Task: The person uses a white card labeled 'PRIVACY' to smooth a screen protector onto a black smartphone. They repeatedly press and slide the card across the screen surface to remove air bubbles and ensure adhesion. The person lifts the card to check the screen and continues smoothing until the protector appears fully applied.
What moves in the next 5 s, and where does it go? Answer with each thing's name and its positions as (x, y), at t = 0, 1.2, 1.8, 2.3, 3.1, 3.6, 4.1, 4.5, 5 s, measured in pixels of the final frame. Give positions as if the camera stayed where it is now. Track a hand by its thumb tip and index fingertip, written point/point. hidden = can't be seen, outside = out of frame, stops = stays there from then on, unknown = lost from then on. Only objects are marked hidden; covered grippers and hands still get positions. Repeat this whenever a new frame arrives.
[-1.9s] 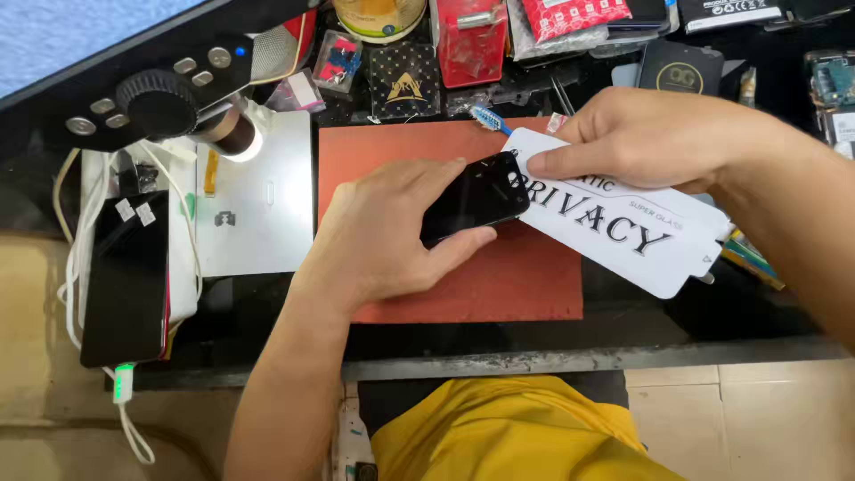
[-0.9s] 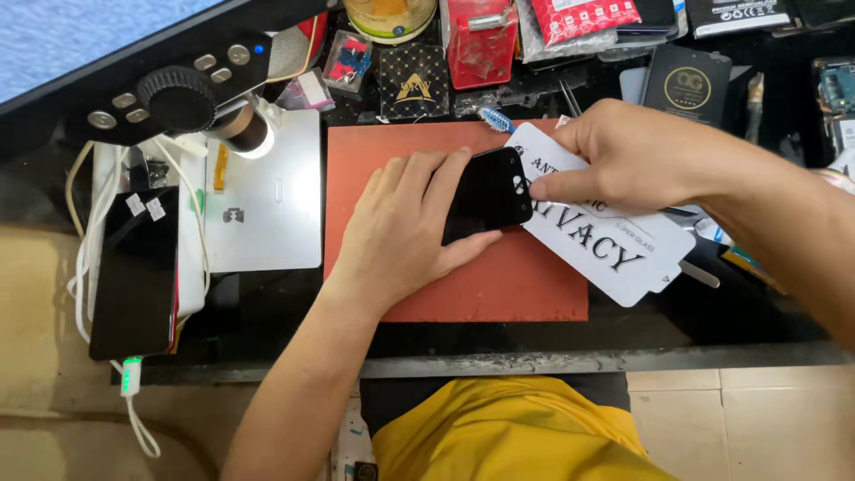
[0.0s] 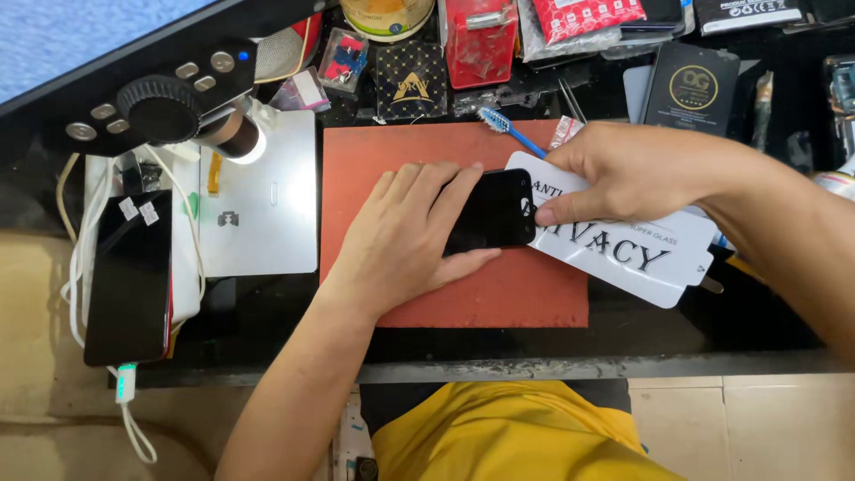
white PRIVACY card: (611, 228) (614, 235) (611, 238) (607, 230) (609, 242) (607, 241) stops
right hand: (541, 221)/(576, 219) (548, 230)/(573, 225) (548, 233)/(571, 232) (540, 222)/(582, 222) (545, 230)/(569, 232) (544, 233)/(568, 235) (542, 232)/(562, 235) (539, 232)/(568, 237) (539, 234)/(570, 235)

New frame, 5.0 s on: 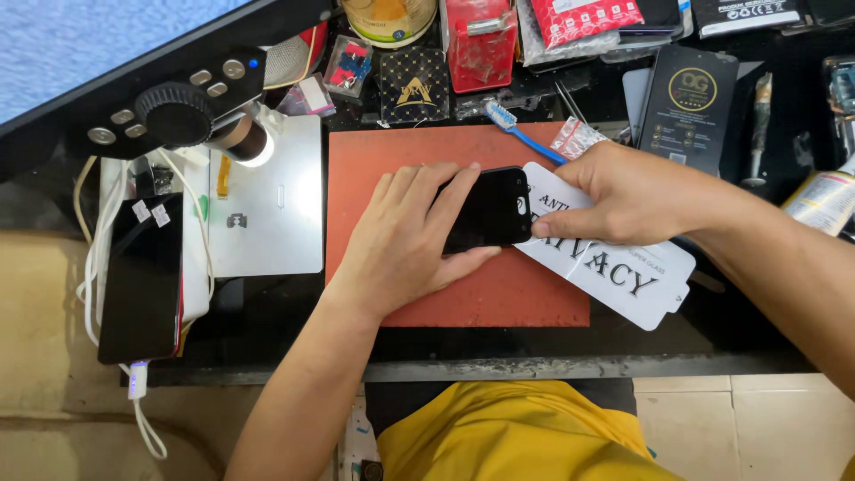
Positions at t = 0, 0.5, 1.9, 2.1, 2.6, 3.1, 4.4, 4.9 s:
white PRIVACY card: (601, 244) (599, 245) (607, 224) (602, 229) (599, 227) (596, 227) (591, 231) (598, 221)
left hand: (497, 242)/(473, 168) (499, 240)/(474, 165) (497, 233)/(466, 159) (496, 234)/(469, 162) (497, 236)/(471, 163) (499, 244)/(468, 152) (484, 234)/(455, 158) (485, 227)/(449, 152)
right hand: (539, 235)/(570, 235) (538, 232)/(572, 233) (543, 216)/(582, 217) (539, 221)/(571, 223) (535, 219)/(571, 220) (536, 220)/(565, 221) (531, 216)/(557, 225) (541, 201)/(567, 215)

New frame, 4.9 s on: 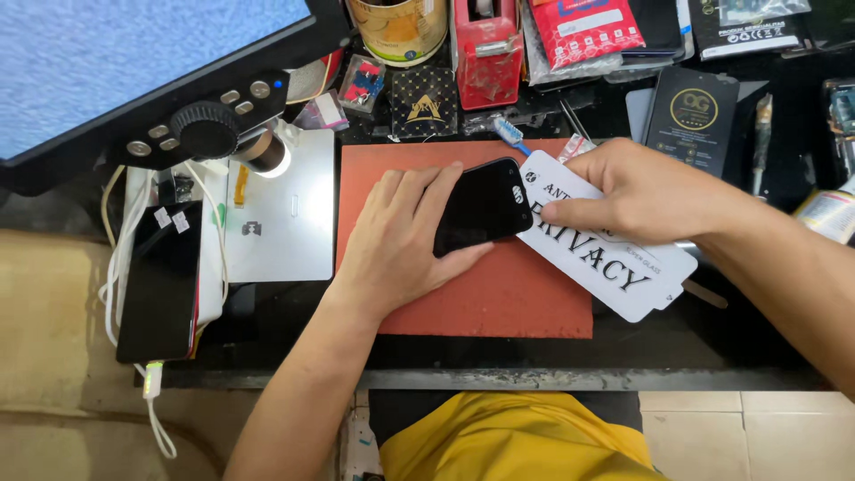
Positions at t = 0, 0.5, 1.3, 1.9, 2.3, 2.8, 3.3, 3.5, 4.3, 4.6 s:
black smartphone: (457, 212) (454, 214) (450, 214) (437, 228) (439, 227) (445, 227) (446, 228) (446, 229) (455, 234) (455, 239)
white PRIVACY card: (601, 235) (594, 232) (590, 237) (592, 254) (605, 261) (594, 271) (594, 275) (606, 276) (624, 259) (610, 253)
left hand: (490, 238)/(457, 167) (486, 234)/(453, 166) (509, 250)/(481, 168) (480, 251)/(438, 199) (482, 253)/(433, 198) (488, 251)/(440, 195) (488, 248)/(440, 197) (490, 250)/(444, 202) (492, 257)/(470, 204) (492, 259)/(470, 211)
right hand: (545, 215)/(570, 229) (546, 207)/(558, 221) (544, 222)/(595, 224) (535, 238)/(591, 243) (540, 234)/(615, 236) (564, 244)/(635, 256) (567, 249)/(628, 267) (558, 243)/(628, 259) (529, 216)/(577, 218) (526, 210)/(564, 216)

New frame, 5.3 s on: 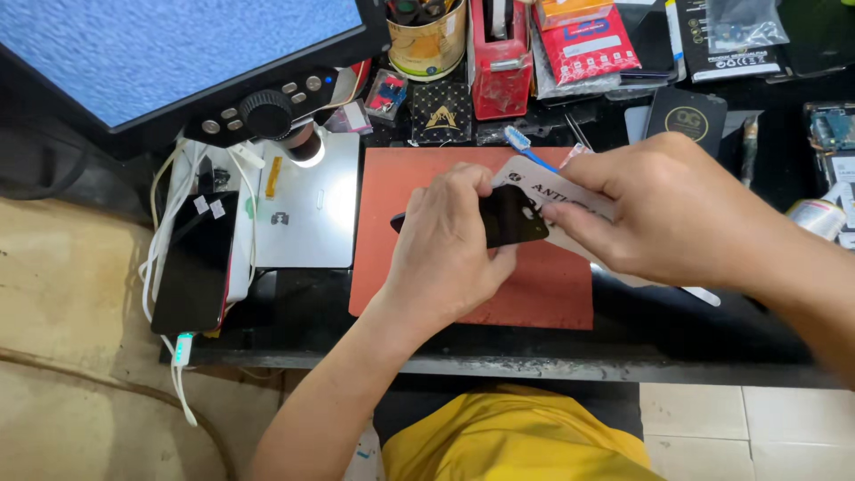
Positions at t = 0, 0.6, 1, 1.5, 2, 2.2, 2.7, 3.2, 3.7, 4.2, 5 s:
black smartphone: (472, 220) (471, 220) (476, 216) (479, 210) (480, 210) (479, 210) (477, 208) (465, 194) (463, 191) (469, 202) (474, 206)
white PRIVACY card: (590, 222) (589, 218) (591, 210) (598, 212) (602, 216) (600, 216) (594, 211) (583, 175) (584, 169) (588, 200) (609, 221)
left hand: (506, 242)/(485, 189) (503, 242)/(484, 185) (510, 234)/(466, 180) (511, 233)/(476, 176) (514, 234)/(483, 176) (511, 235)/(484, 173) (506, 232)/(483, 169) (499, 222)/(464, 164) (498, 221)/(465, 161) (498, 225)/(471, 171) (503, 233)/(484, 176)
right hand: (555, 212)/(596, 215) (545, 209)/(560, 191) (547, 198)/(587, 193) (556, 200)/(584, 195) (562, 212)/(567, 201) (562, 212)/(582, 203) (556, 211)/(570, 205) (519, 156)/(575, 158) (519, 153)/(553, 164) (535, 183)/(579, 182) (548, 197)/(585, 194)

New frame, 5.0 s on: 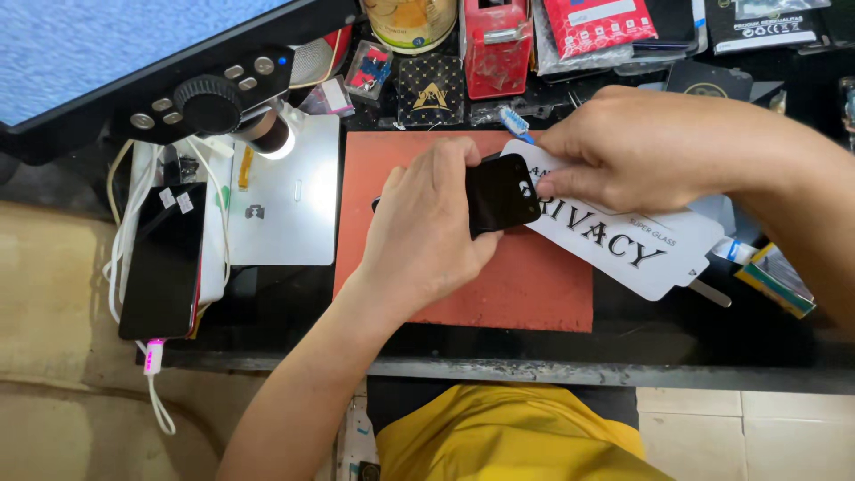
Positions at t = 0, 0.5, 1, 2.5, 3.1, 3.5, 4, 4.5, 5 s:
black smartphone: (462, 200) (464, 202) (461, 201) (459, 199) (458, 198) (457, 198) (455, 199) (451, 191) (471, 183)
white PRIVACY card: (612, 218) (608, 224) (604, 223) (608, 216) (602, 218) (601, 218) (596, 218) (592, 208) (625, 146)
left hand: (494, 230)/(472, 167) (496, 232)/(476, 162) (493, 235)/(476, 161) (490, 227)/(476, 157) (491, 228)/(477, 158) (490, 229)/(476, 159) (486, 230)/(475, 158) (487, 210)/(456, 135) (529, 203)/(448, 133)
right hand: (545, 190)/(585, 186) (545, 199)/(575, 192) (544, 201)/(576, 196) (542, 193)/(579, 187) (535, 194)/(582, 188) (533, 197)/(579, 188) (533, 196)/(561, 191) (534, 174)/(584, 173) (535, 124)/(585, 127)

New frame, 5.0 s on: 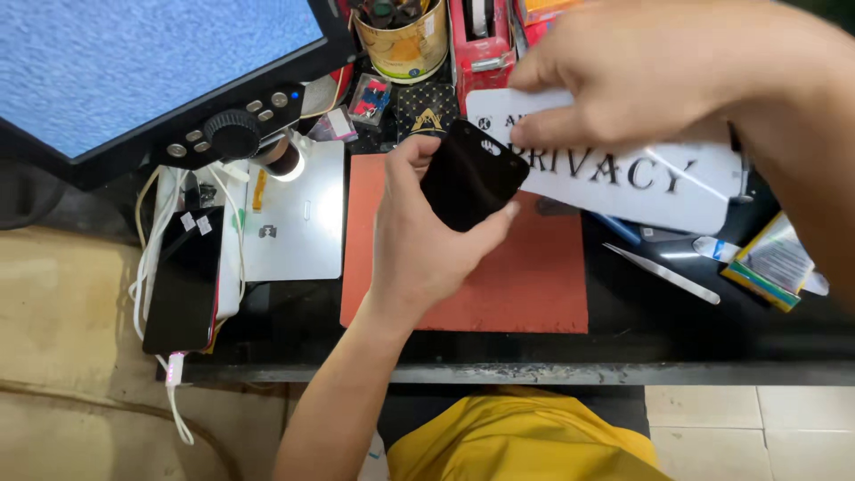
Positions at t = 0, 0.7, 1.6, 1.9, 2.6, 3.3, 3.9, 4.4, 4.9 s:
black smartphone: (461, 194) (478, 216) (468, 227) (461, 219) (479, 226) (406, 184) (445, 200) (444, 209) (429, 188)
white PRIVACY card: (598, 155) (602, 101) (568, 95) (573, 101) (583, 121) (425, 67) (516, 37) (505, 44) (528, 86)
left hand: (514, 210)/(438, 151) (518, 212)/(465, 167) (492, 217)/(459, 179) (494, 216)/(439, 168) (509, 230)/(448, 179) (436, 175)/(372, 145) (470, 195)/(423, 154) (463, 200)/(420, 160) (476, 184)/(393, 154)
right hand: (517, 140)/(562, 140) (477, 114)/(551, 90) (427, 119)/(516, 71) (434, 121)/(520, 54) (434, 144)/(525, 93) unknown

